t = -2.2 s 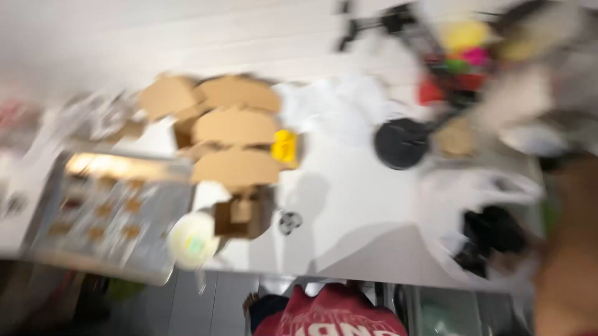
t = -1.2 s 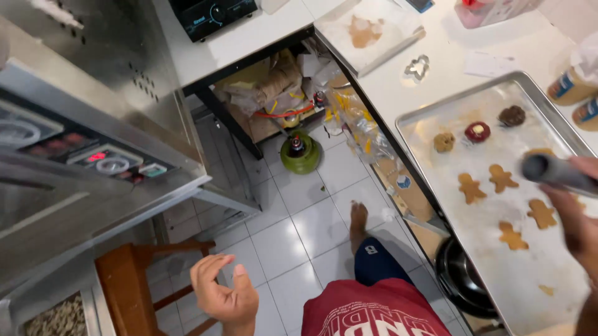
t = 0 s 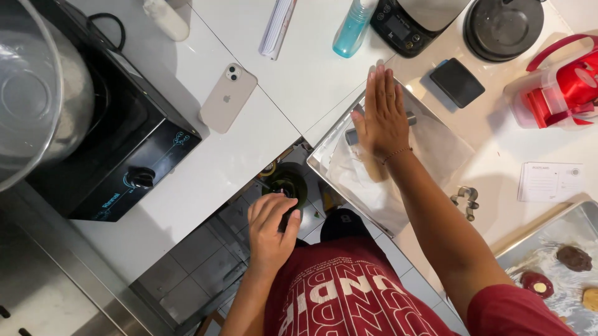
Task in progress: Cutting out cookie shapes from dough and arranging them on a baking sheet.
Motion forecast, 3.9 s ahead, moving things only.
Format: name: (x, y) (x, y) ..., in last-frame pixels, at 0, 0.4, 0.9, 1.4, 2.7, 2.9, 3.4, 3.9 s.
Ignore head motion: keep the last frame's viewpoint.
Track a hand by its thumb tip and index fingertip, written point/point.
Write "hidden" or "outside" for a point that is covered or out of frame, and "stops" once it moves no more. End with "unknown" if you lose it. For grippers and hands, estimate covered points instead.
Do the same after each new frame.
gray rolling pin: (380, 128) (391, 155) (388, 157) (386, 154) (499, 201) stops
translucent parchment cover sheet: (416, 154) (416, 154) (416, 154) (416, 154) (420, 149) (411, 144) (397, 159) (568, 190)
left hand: (297, 209)/(298, 201) (287, 216)/(288, 207) (285, 217)/(285, 207) (292, 221)/(295, 210) (381, 137)/(369, 148) (371, 128)/(371, 143) (334, 148)/(334, 146) (331, 152)/(329, 137)
right hand: (350, 112)/(370, 75) (365, 175)/(387, 136) (368, 179)/(388, 143) (366, 176)/(384, 140) (386, 194)/(427, 159) (377, 157)/(380, 153) (430, 151)/(431, 153) outside

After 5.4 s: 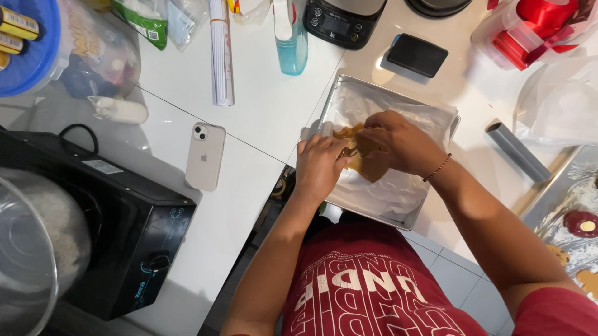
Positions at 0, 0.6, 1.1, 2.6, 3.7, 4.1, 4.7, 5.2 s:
metal gingerbread man cookie cutter: (360, 145) (378, 144) (380, 143) (380, 144) (401, 127) (439, 128) (539, 292) outside
gingerbread man dough cutout: hidden hidden hidden (380, 143) (398, 130) (440, 131) (563, 310) outside
left hand: (348, 161)/(347, 144) (359, 142)/(364, 139) (367, 137)/(368, 136) (322, 159)/(311, 155) (345, 192)/(331, 196) (351, 196)/(336, 196) (523, 310)/(532, 273) outside
right hand: (372, 155)/(363, 134) (377, 151)/(395, 137) (378, 148)/(395, 138) (382, 152)/(392, 144) (409, 130)/(407, 131) (446, 130)/(450, 132) (579, 322)/(557, 296) outside

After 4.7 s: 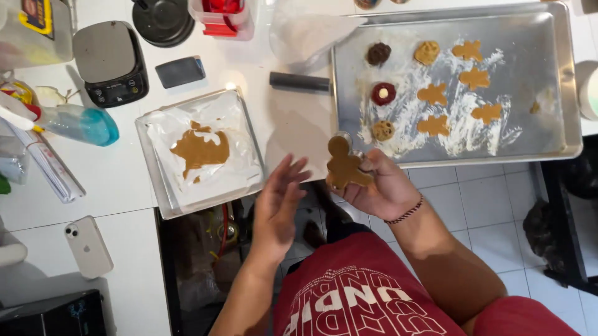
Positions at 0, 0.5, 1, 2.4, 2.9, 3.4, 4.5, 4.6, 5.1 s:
metal gingerbread man cookie cutter: (348, 165) (423, 154) (439, 139) (504, 137) (503, 131) (506, 130) (510, 127) stops
gingerbread man dough cutout: (347, 165) (418, 155) (435, 141) (493, 141) stops
left hand: (294, 185)/(290, 156) (416, 164)/(397, 147) (348, 160)/(345, 151) (388, 147)/(393, 139) (490, 135)/(496, 128) (486, 133)/(486, 136) (489, 134)/(489, 135) stops
right hand: (360, 166)/(336, 159) (434, 158)/(425, 154) (454, 134)/(428, 136) (504, 145)/(507, 132) (500, 138)/(502, 124) (508, 127)/(511, 118) (518, 126)/(524, 114) stops

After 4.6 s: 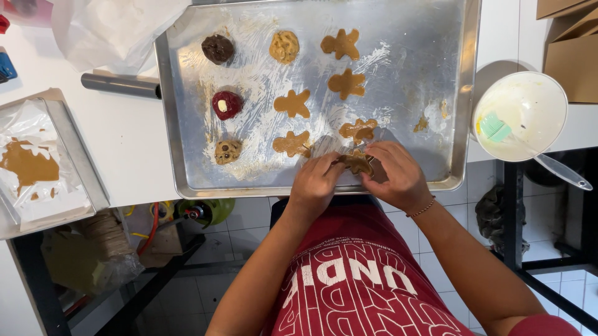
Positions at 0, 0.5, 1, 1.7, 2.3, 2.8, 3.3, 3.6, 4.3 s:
metal gingerbread man cookie cutter: (357, 162) (357, 163) (357, 162) (357, 163) (465, 135) (502, 142) (379, 182) (333, 175) (190, 156)
green silicone brush with clear handle: (533, 151) (533, 151) (533, 151) (533, 151) (533, 151) (533, 151) (533, 151) (533, 151) (584, 141)
left hand: (342, 165)/(342, 167) (342, 164)/(341, 165) (343, 164)/(343, 164) (343, 166)/(342, 169) (330, 163)/(325, 148) (340, 165)/(340, 146) (385, 215)/(367, 147) (333, 183)/(329, 161) (189, 169)/(176, 161)
right hand: (362, 164)/(365, 153) (362, 165)/(366, 153) (360, 165)/(365, 152) (360, 168)/(365, 155) (466, 150)/(482, 132) (507, 158)/(524, 140) (390, 208)/(416, 153) (548, 174)/(590, 183) outside

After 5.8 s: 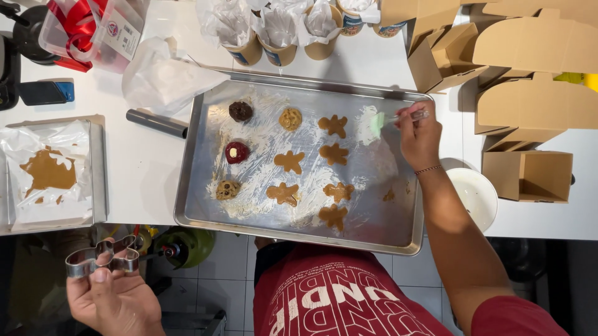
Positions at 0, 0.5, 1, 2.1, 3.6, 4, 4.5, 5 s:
metal gingerbread man cookie cutter: (103, 259) (99, 234) (151, 225) (40, 166) (64, 170) (63, 165) (53, 164) (25, 157)
white parchment liner: (49, 173) (49, 173) (49, 173) (49, 173) (49, 173) (49, 173) (63, 170) (33, 176)
flattened brown dough sheet: (49, 172) (49, 172) (49, 172) (49, 172) (49, 172) (49, 172) (58, 165) (27, 165)
gingerbread man dough cutout: hidden hidden hidden hidden (64, 171) (63, 166) (51, 166) (23, 162)
green silicone brush with clear handle: (399, 119) (496, 200) hidden hidden hidden hidden hidden hidden
left hand: (104, 269)/(92, 256) (104, 239)/(92, 233) (154, 235)/(137, 204) (30, 167)/(28, 154) outside outside (38, 192)/(60, 186) outside
right hand: (409, 114)/(410, 113) (527, 203)/(511, 195) unknown

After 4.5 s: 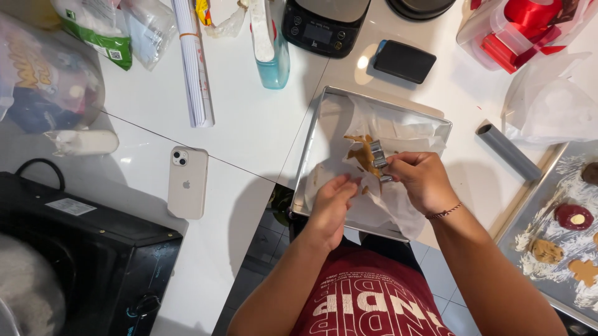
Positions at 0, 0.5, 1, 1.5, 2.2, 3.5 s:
metal gingerbread man cookie cutter: (378, 161) (397, 161) (395, 174) (419, 181) outside outside
white parchment liner: (378, 168) (375, 177) (366, 176) (350, 179) (381, 176) (381, 176)
flattened brown dough sheet: (363, 155) (375, 163) (362, 163) (347, 167) (354, 170) (354, 170)
gingerbread man dough cutout: (375, 161) (392, 166) (392, 174) (418, 182) outside outside
left hand: (354, 188)/(348, 177) (354, 179)/(346, 161) (325, 175)/(320, 161) (307, 168)/(312, 160) (404, 176)/(391, 160) outside
right hand: (387, 167)/(383, 165) (396, 168)/(394, 167) (401, 174)/(392, 169) (430, 182)/(416, 177) outside outside

